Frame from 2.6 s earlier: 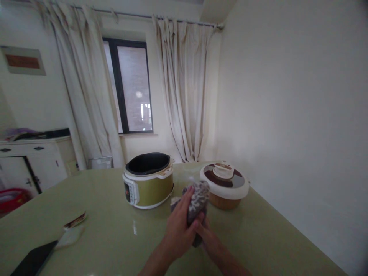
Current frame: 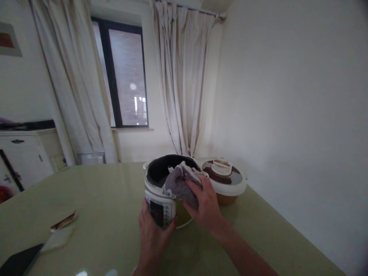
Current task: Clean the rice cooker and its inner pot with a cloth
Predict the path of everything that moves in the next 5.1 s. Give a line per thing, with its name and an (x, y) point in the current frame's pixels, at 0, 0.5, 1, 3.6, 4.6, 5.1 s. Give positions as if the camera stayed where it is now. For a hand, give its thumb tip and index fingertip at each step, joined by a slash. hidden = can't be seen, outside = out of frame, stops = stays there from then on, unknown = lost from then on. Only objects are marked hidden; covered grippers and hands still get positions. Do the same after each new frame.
gray patterned cloth: (182, 184) (142, 172) (196, 211) (135, 202) (146, 187) (152, 180)
gold and white rice cooker with black inner pot: (171, 194) (175, 190) (173, 191) (166, 186) (166, 188) (166, 190)
left hand: (171, 212)/(145, 197) (169, 213)/(146, 196) (170, 212)/(143, 196) (150, 227)/(146, 235) unknown
right hand: (180, 198)/(180, 180) (142, 184)/(143, 169) (194, 219)/(193, 205) (126, 215)/(124, 205) (156, 183)/(164, 185) (165, 182)/(171, 187)

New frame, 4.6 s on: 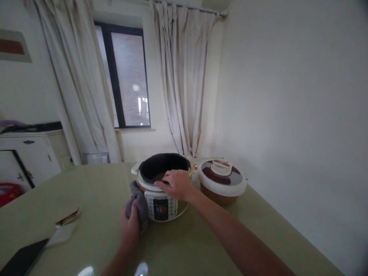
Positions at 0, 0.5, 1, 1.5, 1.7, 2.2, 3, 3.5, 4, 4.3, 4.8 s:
gray patterned cloth: (144, 187) (150, 180) (151, 161) (156, 149) (133, 131) (145, 160) (144, 177) (159, 180) (164, 197) (175, 200) (137, 219)
gold and white rice cooker with black inner pot: (164, 188) (165, 190) (162, 195) (160, 197) (160, 195) (160, 195) (162, 195) (165, 195) stops
right hand: (154, 183)/(163, 185) (164, 182)/(170, 188) (165, 186)/(174, 191) (164, 187)/(173, 192) (164, 187)/(173, 192) (165, 187)/(174, 192) (169, 183)/(176, 190) (173, 179)/(180, 187) (174, 167)/(173, 179) (169, 169)/(175, 180) (166, 173)/(173, 179)

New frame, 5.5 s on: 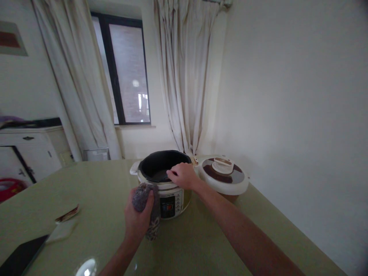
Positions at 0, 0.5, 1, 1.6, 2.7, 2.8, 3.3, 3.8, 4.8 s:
gray patterned cloth: (147, 206) (168, 196) (150, 200) (155, 211) (135, 200) (139, 206) (174, 203) (174, 192) (150, 223)
left hand: (151, 193)/(145, 191) (193, 200)/(198, 198) (154, 196)/(147, 191) (157, 210)/(159, 205) (133, 186)/(133, 189) (136, 195)/(134, 196) (198, 206)/(202, 201) (200, 193)/(206, 188) (151, 211)/(140, 210)
right hand: (167, 171)/(172, 178) (173, 169)/(173, 179) (170, 171)/(173, 179) (170, 171)/(174, 180) (170, 172)/(173, 179) (170, 171)/(173, 180) (171, 171)/(173, 180) (171, 171)/(174, 180) (163, 256)/(163, 240)

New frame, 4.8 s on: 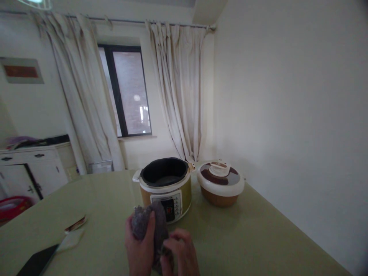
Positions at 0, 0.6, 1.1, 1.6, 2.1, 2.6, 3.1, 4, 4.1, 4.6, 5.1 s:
gray patterned cloth: (151, 225) (184, 223) (193, 229) (190, 174) (183, 214) (173, 223) (162, 205) (175, 232) (175, 222) (149, 219) (179, 226)
left hand: (151, 214)/(142, 214) (173, 221)/(179, 212) (178, 202)/(182, 194) (168, 182)/(168, 189) (162, 177)/(163, 186) (153, 182)/(154, 190) (152, 184)/(159, 182) (148, 177)/(154, 187) (147, 176)/(151, 186) (146, 176)/(151, 188) (147, 177)/(153, 188)
right hand: (164, 256)/(163, 239) (184, 241)/(195, 205) (190, 235)/(190, 213) (186, 178)/(193, 166) (189, 222)/(182, 206) (175, 231)/(169, 222) (163, 218)/(161, 202) (173, 235)/(169, 235) (178, 223)/(171, 223) (148, 223)/(143, 216) (182, 231)/(176, 223)

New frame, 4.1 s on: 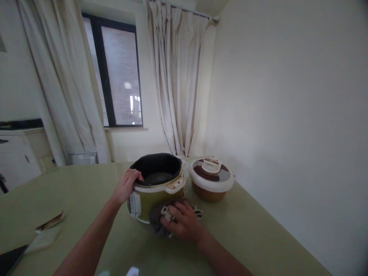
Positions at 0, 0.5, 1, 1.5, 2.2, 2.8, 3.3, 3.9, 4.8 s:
gray patterned cloth: (166, 218) (139, 216) (169, 221) (182, 200) (132, 207) (181, 210) (145, 220) (153, 232) (160, 190)
left hand: (138, 170)/(142, 182) (137, 171)/(142, 183) (139, 172)/(144, 184) (141, 174)/(149, 179) (130, 173)/(147, 181) (138, 173)/(141, 183) stops
right hand: (168, 219)/(162, 219) (137, 219)/(132, 213) (172, 226)/(166, 219) (184, 190)/(190, 181) (133, 219)/(131, 191) (183, 207)/(181, 188) (147, 219)/(139, 210) (149, 236)/(143, 226) (162, 194)/(152, 189)

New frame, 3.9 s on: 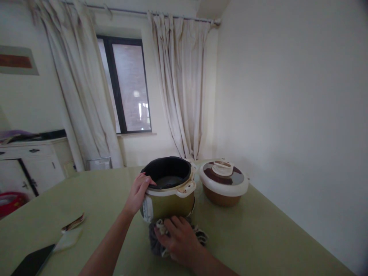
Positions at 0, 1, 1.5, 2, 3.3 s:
gray patterned cloth: (167, 235) (171, 192) (204, 175) (163, 182) (156, 164)
right hand: (162, 239)/(156, 229) (173, 197)/(163, 192) (193, 169)/(187, 165) (158, 183)/(151, 173) (148, 161)/(148, 154)

